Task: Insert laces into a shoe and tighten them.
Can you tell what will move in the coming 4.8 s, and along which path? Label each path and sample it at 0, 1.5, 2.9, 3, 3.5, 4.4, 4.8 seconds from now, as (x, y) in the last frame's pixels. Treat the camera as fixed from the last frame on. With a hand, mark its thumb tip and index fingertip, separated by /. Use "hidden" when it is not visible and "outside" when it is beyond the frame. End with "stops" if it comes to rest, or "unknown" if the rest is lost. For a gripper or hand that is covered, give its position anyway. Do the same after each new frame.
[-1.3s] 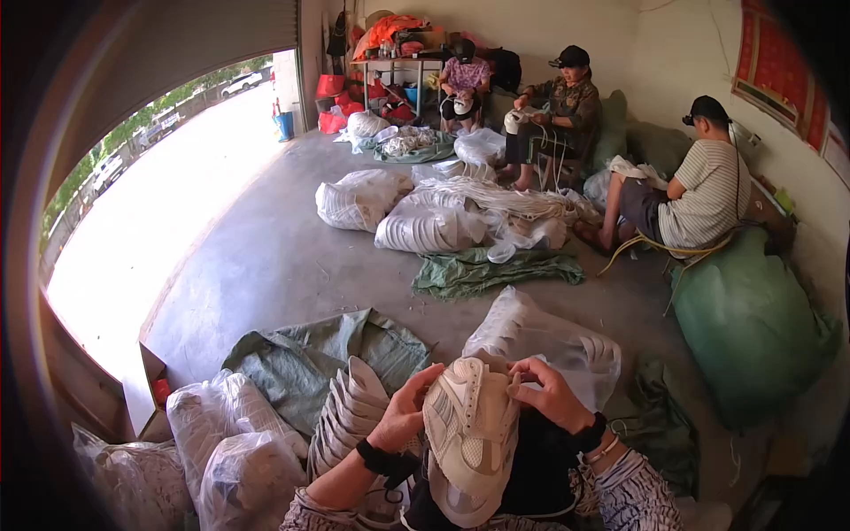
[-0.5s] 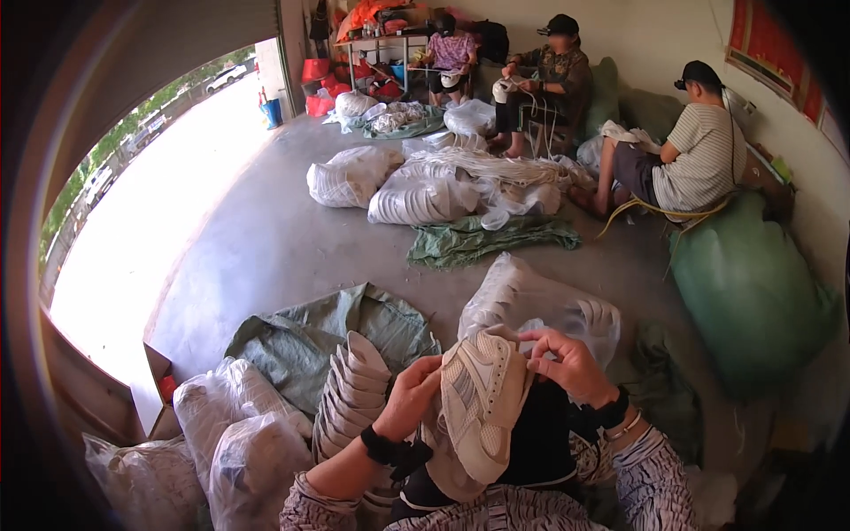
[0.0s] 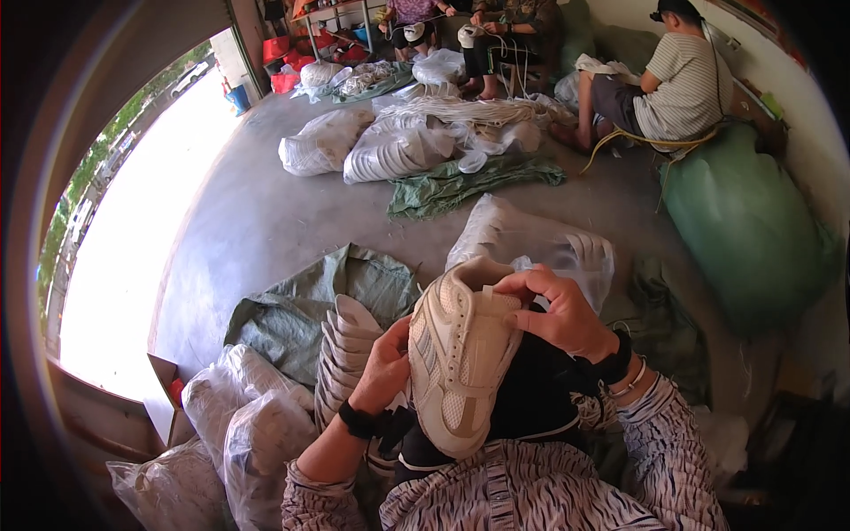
cream flat shoelace: hidden hidden hidden hidden hidden (522, 380) (580, 342)
left hand: (429, 346)/(433, 315) (476, 352)/(464, 290) (462, 389)/(476, 355) (465, 406)/(485, 384) (470, 414)/(487, 380) (433, 414)/(440, 411) (454, 389)/(457, 390)
right hand: (510, 317)/(499, 288) (507, 327)/(502, 317) (502, 340)/(502, 329) (514, 346)/(514, 338) (576, 464)/(513, 482) (579, 364)/(574, 369) (691, 294)/(689, 291)

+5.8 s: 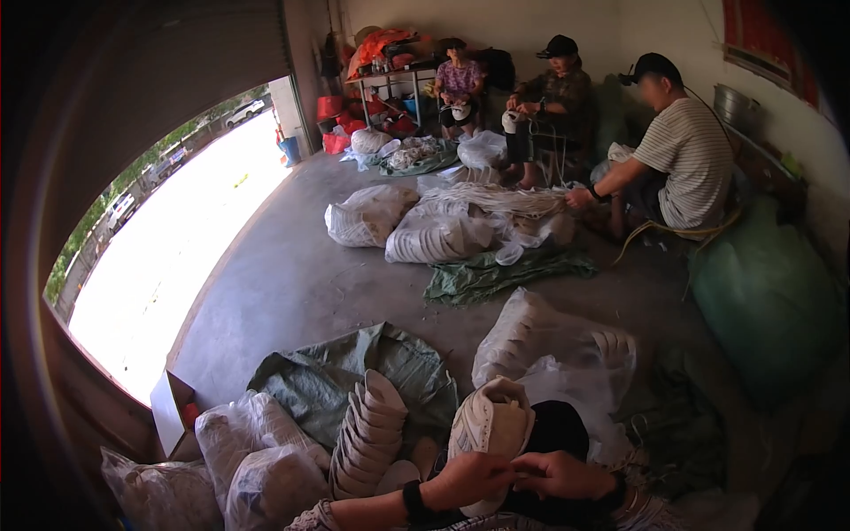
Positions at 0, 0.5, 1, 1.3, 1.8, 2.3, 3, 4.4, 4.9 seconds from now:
beige sneaker upper: (490, 435) (489, 449) (493, 450) (490, 455) (484, 447) (484, 446) stops
cream flat shoelace: (513, 469) (516, 431) (510, 416) (503, 425) (480, 412) (490, 404) (507, 466) (506, 464) (496, 467)
left hand: (511, 476)/(508, 475) (498, 429)/(496, 391) (486, 427)/(487, 384) (482, 428)/(484, 386) (473, 477)/(472, 427) (475, 468)/(473, 428) (482, 462)/(476, 430) (474, 474)/(484, 447) (474, 466)/(484, 461)
right hand: (520, 482)/(512, 474) (522, 438)/(518, 441) (511, 423)/(508, 420) (508, 430)/(504, 425) (490, 416)/(488, 412) (509, 411)/(499, 408) (511, 469)/(514, 463) (510, 464)/(514, 461) (501, 472)/(499, 469)

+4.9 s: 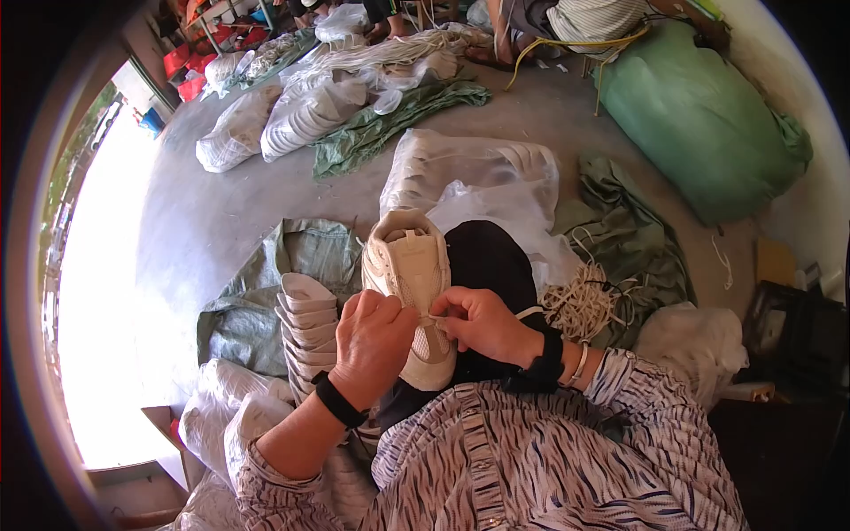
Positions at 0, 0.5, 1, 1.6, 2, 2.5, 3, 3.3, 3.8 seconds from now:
cream flat shoelace: (430, 317) (439, 311) (475, 291) (404, 320) (413, 318) (433, 304) (439, 314) (450, 329) (456, 328)
left hand: (404, 325)/(412, 314) (374, 316)/(376, 316) (435, 306)/(442, 296) (137, 384)/(133, 376) unknown
right hand: (438, 322)/(436, 318) (483, 335)/(480, 332) (545, 267)/(524, 285) (713, 214)/(704, 197) (733, 268)/(728, 260) (706, 281)/(705, 276) (454, 296)/(451, 291) (458, 317)/(460, 315) (447, 312)/(452, 329)

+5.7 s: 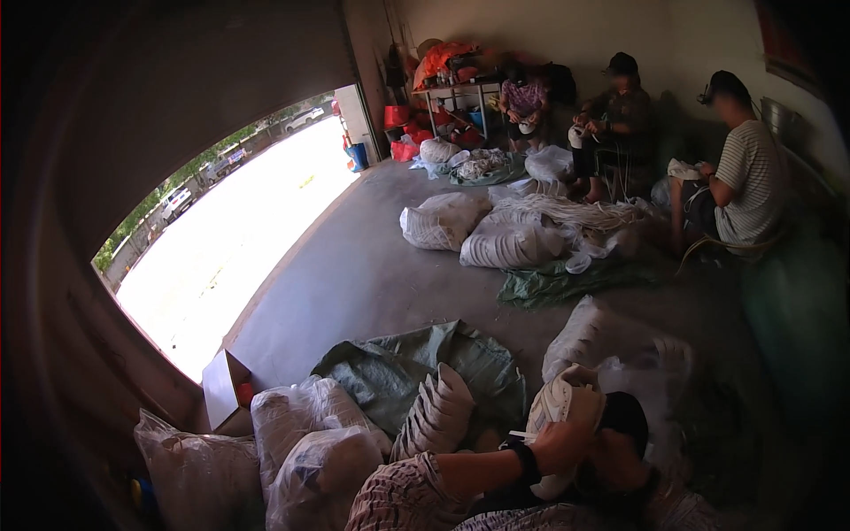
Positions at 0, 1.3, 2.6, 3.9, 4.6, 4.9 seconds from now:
beige sneaker upper: (563, 418) (516, 432) (551, 437) (557, 423) (566, 422) (564, 420)
cream flat shoelace: (523, 435) hidden (582, 440) (564, 442) stops
left hand: (579, 446)/(576, 442) (553, 435)/(555, 430) (535, 426)/(542, 421) (553, 447)/(543, 448) (561, 439)/(560, 415) (559, 443)/(563, 420)
right hand: (585, 453)/(586, 447) (574, 448)/(578, 446) (589, 457)/(587, 470) (569, 433)/(557, 443) (563, 448)/(568, 445) (567, 441)/(573, 437)

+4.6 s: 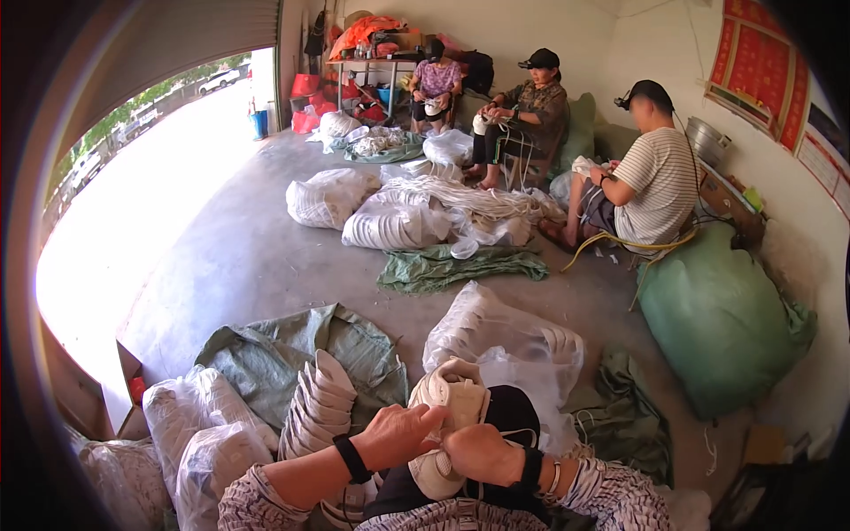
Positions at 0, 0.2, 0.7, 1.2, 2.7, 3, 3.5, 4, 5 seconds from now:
beige sneaker upper: (448, 418) (444, 416) (446, 419) (444, 421) (456, 442) (456, 442) (446, 430) (447, 455) (443, 426)
cream flat shoelace: (441, 443) (444, 439) (446, 443) (444, 439) (469, 437) (467, 444) (500, 393) (578, 368) (456, 433)
left hand: (441, 440)/(437, 416) (440, 443)/(441, 420) (436, 452)/(435, 437) (432, 448)/(427, 439) (463, 377)/(473, 392) (461, 376)/(469, 385) (453, 467)/(450, 412) (492, 402)/(499, 384) (417, 447)/(421, 435)
right hand: (446, 449)/(451, 445) (448, 441)/(455, 437) (448, 440)/(447, 433) (438, 447)/(442, 443) (494, 361)/(485, 375) (465, 367)/(445, 372) (590, 248)/(577, 260) (809, 159)/(808, 161) (479, 454)/(473, 469)

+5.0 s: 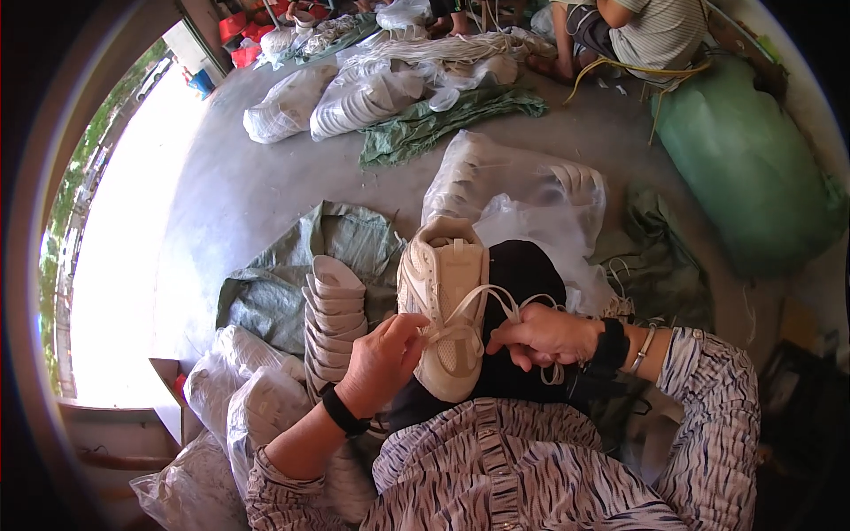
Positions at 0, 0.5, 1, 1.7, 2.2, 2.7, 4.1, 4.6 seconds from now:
cream flat shoelace: (465, 312) (465, 314) (473, 315) (490, 308) (485, 278) (460, 261) (463, 294) (466, 294)
left hand: (421, 340)/(422, 324) (419, 350)/(426, 342) (431, 348)/(431, 335) (467, 339)/(471, 326) (463, 348)/(467, 335) (452, 363)/(429, 302) (435, 342)/(434, 330) (441, 344)/(438, 332)
right hand: (497, 334)/(495, 353) (480, 348)/(485, 366) (494, 345)/(497, 351) (497, 321)/(503, 334) (511, 224)/(523, 250) (459, 163)/(480, 198) (474, 330)/(481, 314) (486, 330)/(492, 320)

